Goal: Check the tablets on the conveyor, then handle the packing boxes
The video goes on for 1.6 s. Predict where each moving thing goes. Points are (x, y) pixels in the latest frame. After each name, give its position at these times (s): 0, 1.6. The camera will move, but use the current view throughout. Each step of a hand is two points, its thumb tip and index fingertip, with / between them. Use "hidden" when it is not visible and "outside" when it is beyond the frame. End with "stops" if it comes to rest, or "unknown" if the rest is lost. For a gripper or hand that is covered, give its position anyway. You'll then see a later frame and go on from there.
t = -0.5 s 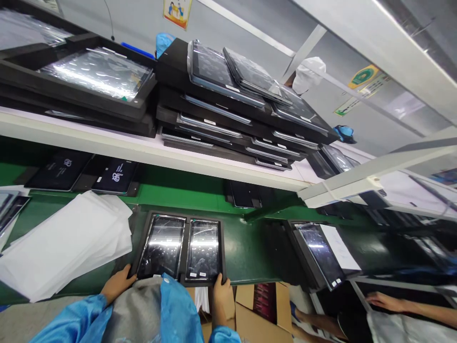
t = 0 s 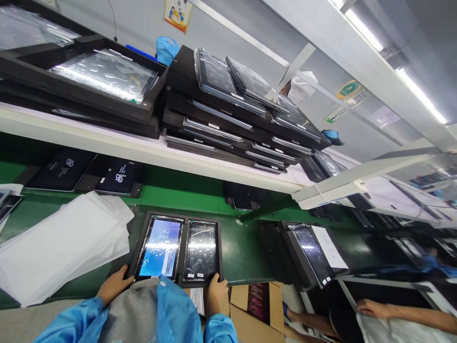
right hand: (219, 274)/(222, 278) (212, 236)/(217, 232)

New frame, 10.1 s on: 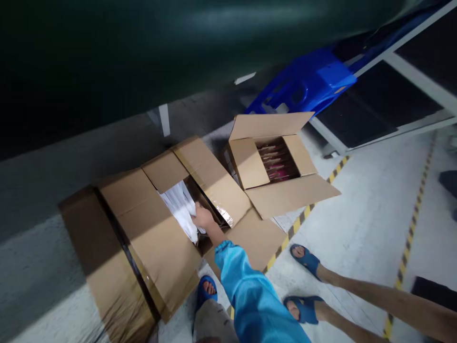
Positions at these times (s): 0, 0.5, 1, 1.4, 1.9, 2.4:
bundle of white packing sleeves: (187, 207) (187, 207) (209, 210) (205, 218) (182, 216) (193, 211)
cardboard divider grid: hidden hidden (213, 211) (206, 208) (212, 202) (213, 196)
right hand: (194, 218)/(195, 206) (192, 211)/(195, 200) (207, 216)/(205, 208) (201, 228)/(201, 218) (189, 236)/(192, 219) (200, 229)/(203, 215)

